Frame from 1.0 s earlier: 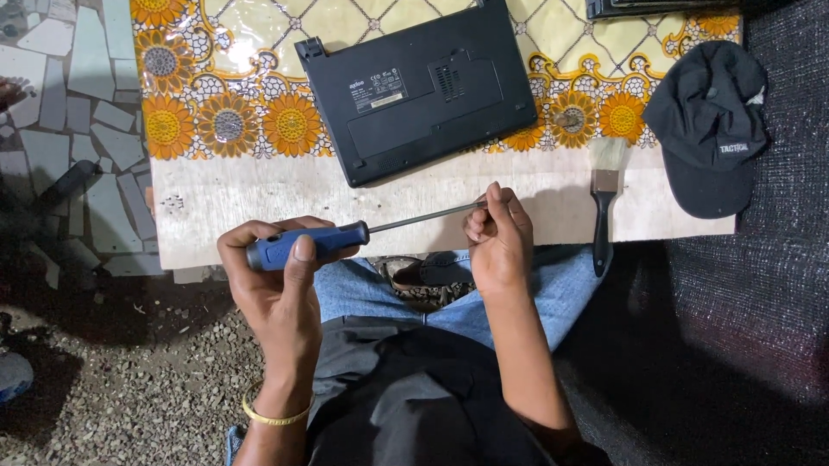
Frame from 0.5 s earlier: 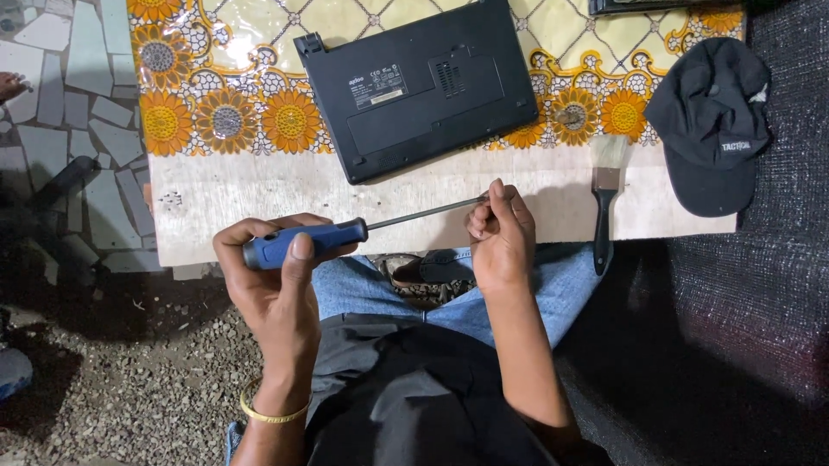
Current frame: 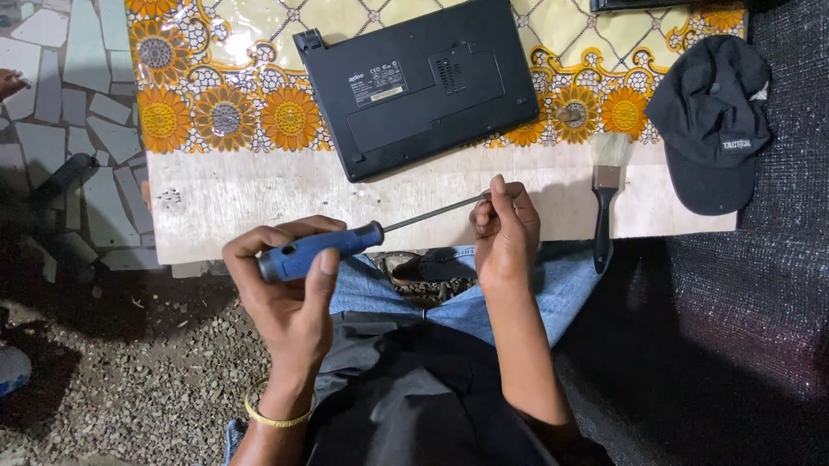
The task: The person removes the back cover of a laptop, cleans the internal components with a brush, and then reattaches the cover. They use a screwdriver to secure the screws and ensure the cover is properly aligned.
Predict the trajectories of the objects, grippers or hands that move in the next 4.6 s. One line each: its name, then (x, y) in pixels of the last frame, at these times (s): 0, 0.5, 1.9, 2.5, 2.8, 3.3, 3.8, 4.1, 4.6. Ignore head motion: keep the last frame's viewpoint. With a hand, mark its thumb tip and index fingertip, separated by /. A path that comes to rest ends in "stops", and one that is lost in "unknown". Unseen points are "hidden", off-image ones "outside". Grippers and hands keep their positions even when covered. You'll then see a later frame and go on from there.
blue-handled screwdriver: (352, 239) (337, 233) (299, 137) (418, 99) (444, 94) (445, 95) (426, 93) (420, 94) (439, 100)
black laptop: (420, 85) (420, 85) (402, 143) (418, 131) (425, 136) stops
left hand: (325, 245)/(283, 233) (296, 240)/(260, 235) (250, 118)/(224, 114) (450, 103)/(416, 68) (477, 99)/(446, 66) (476, 101)/(446, 65) (457, 96)/(424, 64) (453, 98)/(418, 64) (468, 106)/(439, 70)
right hand: (497, 181)/(495, 199) (532, 164)/(494, 186) (482, 197)/(511, 210) (521, 184)/(518, 178) (501, 180)/(516, 176) (499, 181)/(515, 175) (499, 179)/(522, 167) stops

